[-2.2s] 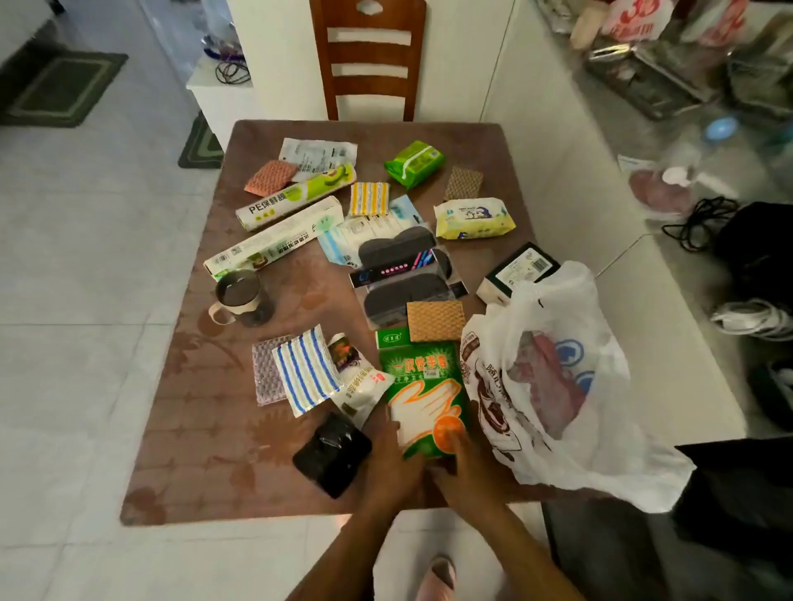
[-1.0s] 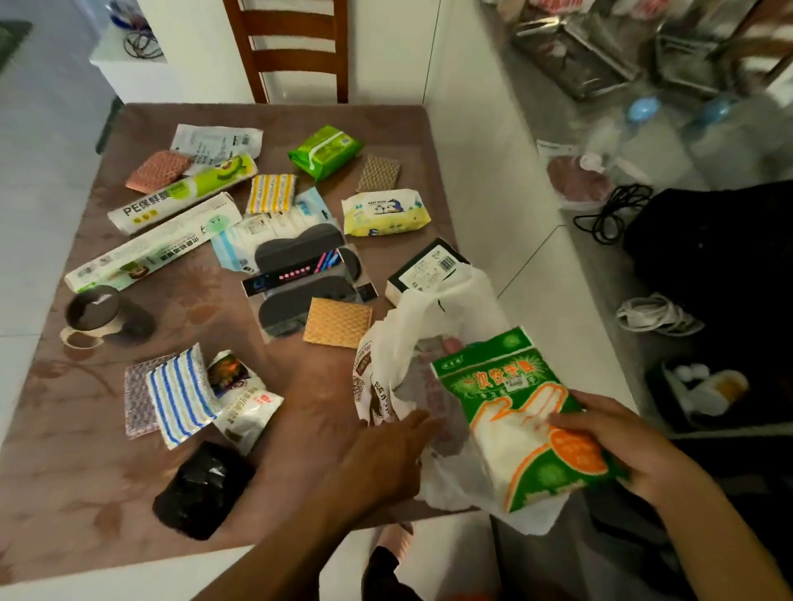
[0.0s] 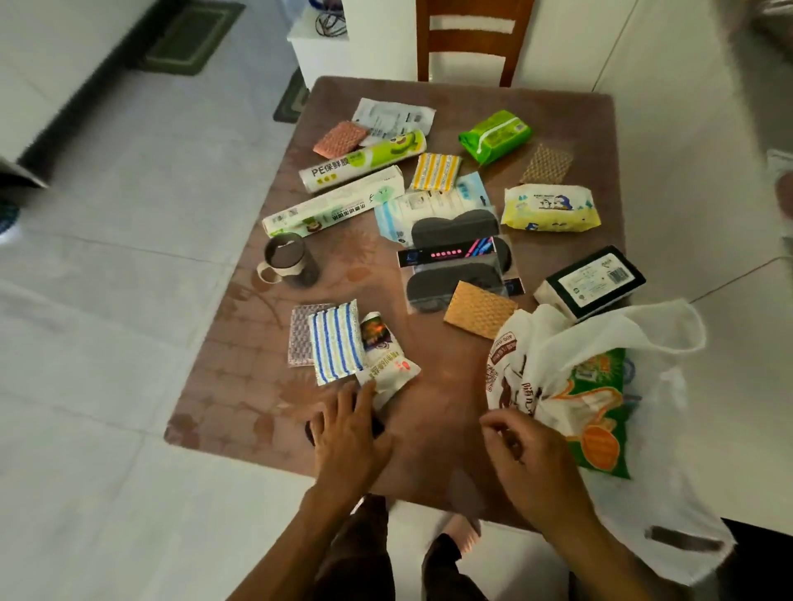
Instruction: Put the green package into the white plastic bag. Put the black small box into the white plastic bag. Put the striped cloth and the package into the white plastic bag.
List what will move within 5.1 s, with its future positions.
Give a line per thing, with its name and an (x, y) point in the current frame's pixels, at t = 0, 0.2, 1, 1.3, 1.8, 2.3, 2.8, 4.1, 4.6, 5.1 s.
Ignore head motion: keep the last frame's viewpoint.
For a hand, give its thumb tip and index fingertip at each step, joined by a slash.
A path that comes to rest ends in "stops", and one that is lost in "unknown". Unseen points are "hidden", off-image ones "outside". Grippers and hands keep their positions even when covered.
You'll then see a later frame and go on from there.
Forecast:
white plastic shopping bag: (601, 427) (601, 427) (567, 413) (579, 416) (580, 429) (588, 426) (589, 422) (580, 408) stops
small black bundle: (344, 426) (353, 418) (642, 444) (564, 445) (573, 441) stops
black and white small box: (592, 284) (592, 284) (592, 284) (592, 284) (592, 284) (579, 285) (627, 232) (550, 361) stops
blue and white striped scouring cloth: (337, 342) (337, 342) (337, 342) (337, 342) (337, 342) (337, 342) (337, 342) (334, 333) (358, 351) (349, 355)
left hand: (396, 432)/(375, 388) (380, 436)/(350, 389) (543, 511)/(558, 485) (585, 498)/(582, 489) (534, 401)/(534, 330) (539, 376)/(556, 323) (532, 382)/(550, 322) (356, 348)/(357, 337) (335, 340)/(325, 332) (316, 334)/(304, 330)
right hand: (486, 430)/(478, 425) (406, 443)/(409, 423) (638, 437)/(665, 420) (569, 465)/(569, 427) (616, 387)/(608, 344) (593, 305)/(579, 258) (617, 265)/(664, 218) (410, 337)/(416, 324) (352, 332)/(370, 316) (337, 360)/(355, 332)

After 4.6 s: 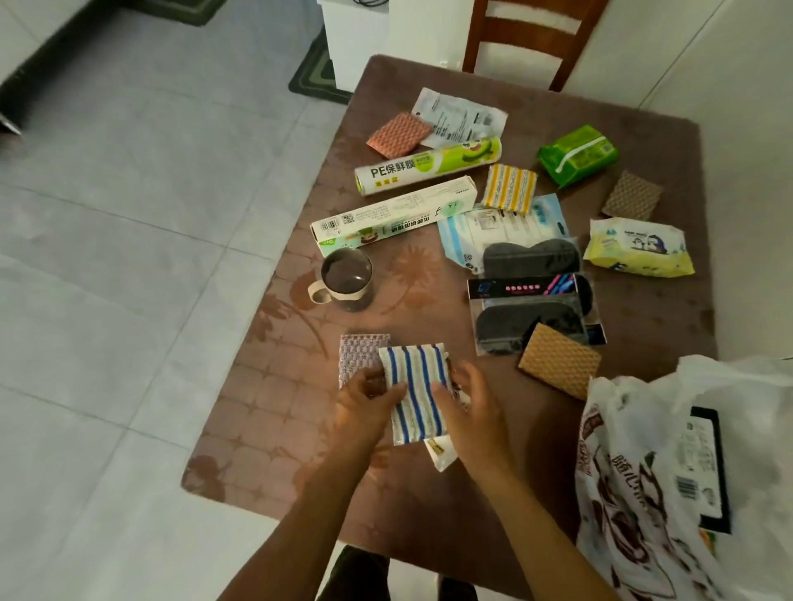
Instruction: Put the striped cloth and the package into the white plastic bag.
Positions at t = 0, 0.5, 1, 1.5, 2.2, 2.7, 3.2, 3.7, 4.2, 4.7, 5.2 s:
white plastic shopping bag: (679, 483) (679, 483) (679, 483) (679, 483) (700, 521) (673, 522) (756, 568) (709, 539) (713, 544) (652, 524) (661, 532)
blue and white striped scouring cloth: (416, 393) (408, 397) (391, 402) (415, 407) (664, 509) (612, 493) (757, 485) (683, 498) (658, 460) (629, 485) (642, 488)
gray-purple scouring pad: (362, 357) (370, 356) (381, 349) (418, 348) (748, 445) (685, 431) outside (701, 466) (676, 404) (671, 434) (699, 453)
white snack packet: (444, 444) (444, 444) (445, 411) (546, 468) (763, 511) (706, 499) (752, 508) hidden hidden hidden hidden
left hand: (405, 388)/(390, 374) (380, 375)/(360, 366) (396, 387)/(356, 358) (441, 399)/(447, 387) (785, 509)/(735, 476) (725, 498)/(700, 476) (692, 442)/(673, 409) (674, 429)/(663, 404) (684, 354)/(706, 346) (673, 589)/(649, 573) (678, 534)/(686, 449)
right hand: (435, 386)/(451, 364) (413, 418)/(431, 382) (438, 412)/(465, 368) (577, 504)/(578, 475) (757, 522)/(756, 532) (732, 511)/(730, 501) outside (762, 540)/(786, 506) (737, 480)/(722, 452) (711, 474)/(698, 463) (729, 515)/(751, 438)

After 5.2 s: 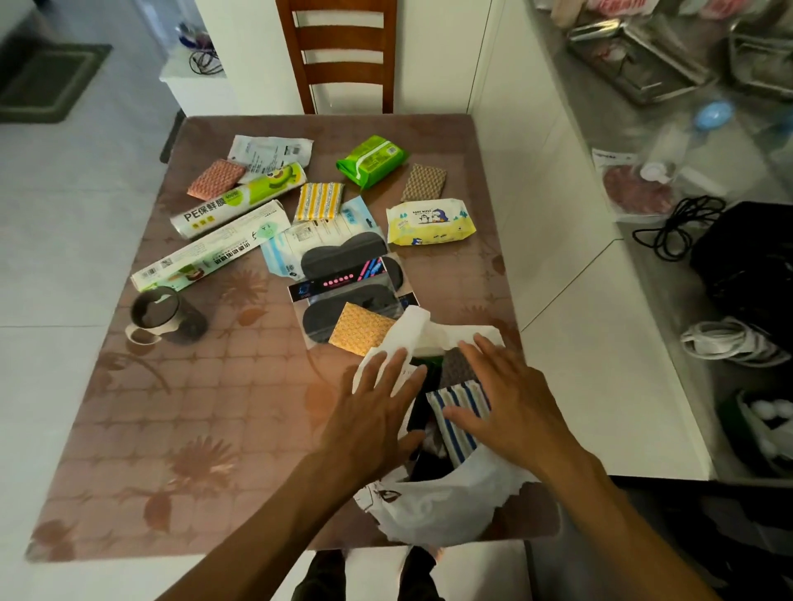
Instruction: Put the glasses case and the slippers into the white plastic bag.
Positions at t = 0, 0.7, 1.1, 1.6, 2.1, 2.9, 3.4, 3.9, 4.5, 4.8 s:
white plastic shopping bag: (436, 440) (431, 415) (431, 415) (431, 415) (440, 447) (448, 442) (448, 442) (448, 442) (448, 442) (446, 458)
blue and white striped scouring cloth: (462, 416) (492, 420) (492, 420) (492, 420) (492, 420) hidden hidden hidden hidden hidden
orange scouring pad: (361, 330) (353, 331) (328, 290) (425, 430) (388, 413) (388, 413) (388, 413) (388, 413) hidden hidden
packaged black eye mask: (344, 299) (336, 293) (341, 285) (340, 264) (453, 426) (408, 405) (408, 405) (408, 405) hidden hidden
packaged black eye mask: (396, 279) (396, 279) (396, 279) (396, 279) (396, 279) (342, 292) (344, 263) (463, 385) (454, 424) (454, 424)
packaged black eye mask: (343, 253) (343, 253) (343, 253) (343, 253) (343, 253) (345, 255) (326, 244) (346, 246) (509, 364) (564, 343)
left hand: (425, 433)/(421, 365) (308, 319)/(302, 309) (313, 305)/(310, 306) (294, 290)/(299, 279) (442, 386)/(456, 374) (315, 273)/(315, 257) (299, 258)/(301, 257) (313, 296)/(317, 278) (457, 354)/(462, 382) (432, 362)/(441, 357)
right hand: (442, 404)/(460, 341) (336, 330)/(356, 308) (335, 281)/(343, 278) (439, 448)/(447, 444) (511, 473)/(527, 488) (347, 291)/(338, 264) (345, 260)/(360, 266) (482, 406)/(481, 380) (518, 372)/(517, 357) (553, 366)/(557, 348)

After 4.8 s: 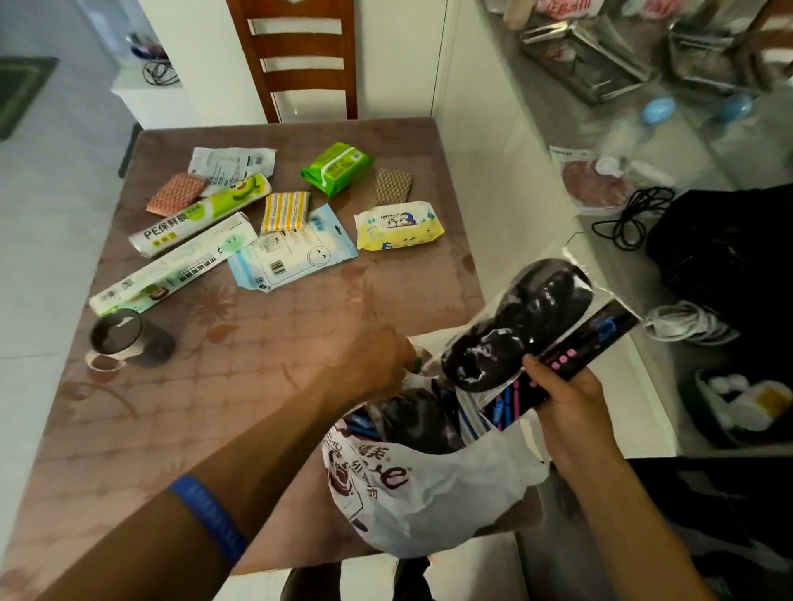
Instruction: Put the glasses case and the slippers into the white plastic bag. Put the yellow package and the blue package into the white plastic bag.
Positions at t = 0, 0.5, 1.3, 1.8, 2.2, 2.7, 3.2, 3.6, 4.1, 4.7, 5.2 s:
white plastic shopping bag: (431, 459) (439, 433) (439, 433) (439, 433) (439, 433) (439, 433) (415, 427) (421, 426) (412, 421) (422, 375) (429, 394)
packaged black eye mask: (533, 337) (439, 415) hidden hidden (461, 415) (461, 415) hidden hidden hidden hidden hidden
yellow striped scouring pad: (285, 212) (285, 212) (285, 207) (311, 203) (275, 235) (448, 386) (410, 363) stops
yellow wet wipes pack: (398, 226) (398, 226) (397, 225) (382, 235) (500, 248) (589, 374) (376, 391) (412, 317) stops
left hand: (406, 365)/(415, 359) (359, 297)/(371, 282) (302, 223)/(285, 206) (292, 213)/(298, 217) (264, 279)/(263, 243) (407, 398)/(422, 380) (363, 351)/(365, 290) (362, 346)/(371, 284) (391, 341)/(396, 263) (406, 318)/(421, 288) (380, 382)/(371, 350)
right hand: (521, 361)/(524, 343) (434, 394)/(450, 396) (391, 245)/(382, 203) (383, 246)/(390, 217) (475, 230)/(478, 219) (568, 356)/(573, 334) (369, 404)/(365, 353) (482, 372)/(496, 342) (478, 364)/(485, 380) (465, 392)/(486, 399) (418, 390)/(423, 371)

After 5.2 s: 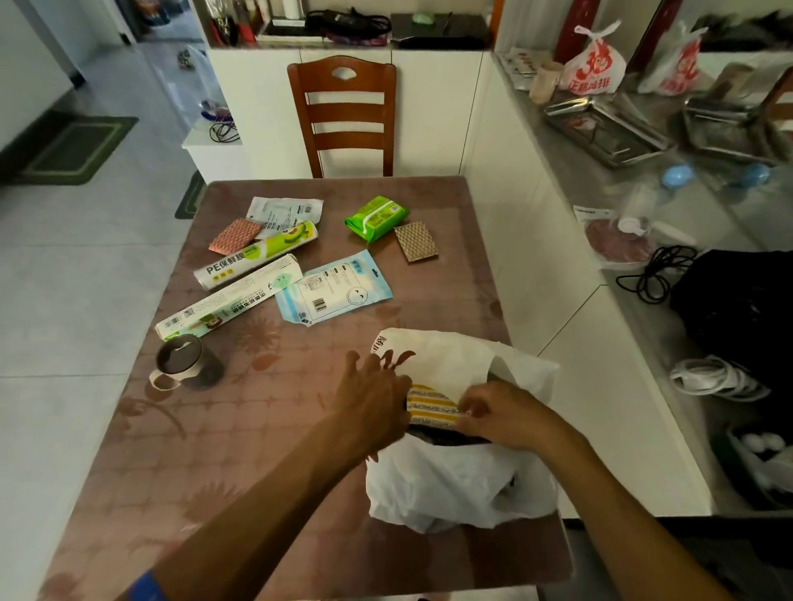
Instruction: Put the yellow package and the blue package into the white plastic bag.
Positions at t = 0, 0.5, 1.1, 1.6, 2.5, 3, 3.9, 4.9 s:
white plastic shopping bag: (456, 434) (451, 429) (458, 378) (458, 378) (458, 378) (447, 411) (463, 443) (422, 415)
light blue and white flat package: (333, 289) (333, 289) (333, 289) (330, 287) (385, 310) (528, 462) (462, 410) (384, 385)
left hand: (417, 414)/(409, 384) (403, 430)/(410, 342) (276, 305)/(274, 293) (254, 300)/(254, 279) (327, 314)/(332, 306) (446, 503)/(455, 449) (435, 420)/(430, 381) (341, 386)/(372, 357)
right hand: (452, 424)/(456, 407) (459, 338)/(466, 306) (326, 287)/(328, 290) (321, 299)/(348, 308) (410, 304)/(421, 280) (542, 449)/(534, 441) (469, 393)/(468, 377) (520, 392)/(518, 399)

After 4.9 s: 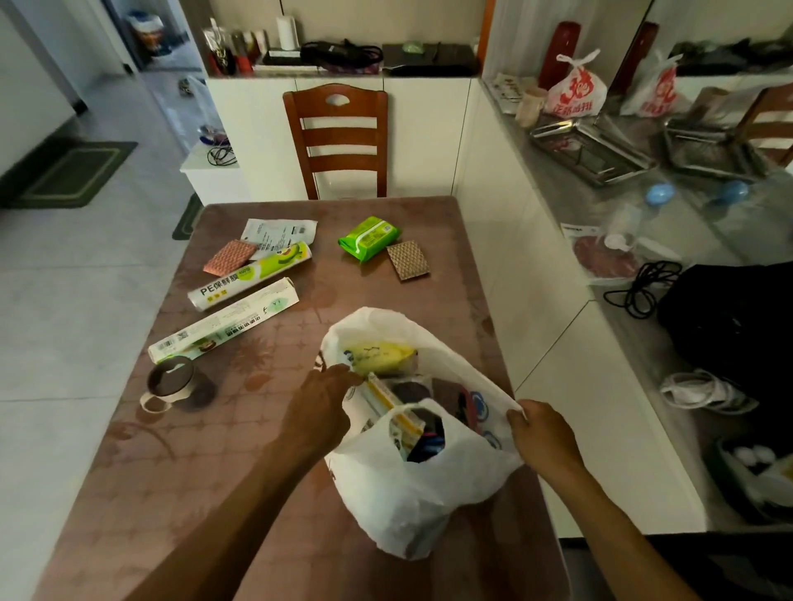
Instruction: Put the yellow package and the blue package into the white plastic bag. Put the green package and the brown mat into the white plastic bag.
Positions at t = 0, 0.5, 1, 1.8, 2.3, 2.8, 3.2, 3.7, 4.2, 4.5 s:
white plastic shopping bag: (415, 434) (422, 438) (418, 453) (418, 453) (418, 453) (418, 453) (418, 453) (405, 457) (406, 457) (415, 461)
bright green wipes pack: (368, 238) (368, 238) (368, 238) (378, 234) (353, 251) (428, 371) (422, 382) (426, 376) stops
brown woven scouring pad: (408, 259) (408, 259) (408, 259) (406, 255) (431, 289) (493, 301) (428, 368) (365, 414) (390, 402) (390, 402)
left hand: (331, 407)/(362, 376) (372, 383)/(380, 362) (346, 299)/(339, 268) (380, 250)/(360, 226) (353, 260)/(337, 251) (411, 382)/(422, 352) (409, 383)/(411, 355) (390, 356)/(402, 344) (392, 349)/(401, 332) (385, 332)/(394, 328)
right hand: (511, 409)/(509, 416) (450, 376)/(453, 352) (389, 287)/(393, 267) (400, 275)/(413, 261) (421, 302)/(445, 290) (494, 336)/(482, 330) (440, 395)/(437, 387) (389, 425)/(382, 412) (425, 398)/(430, 415) (464, 396)/(480, 389)

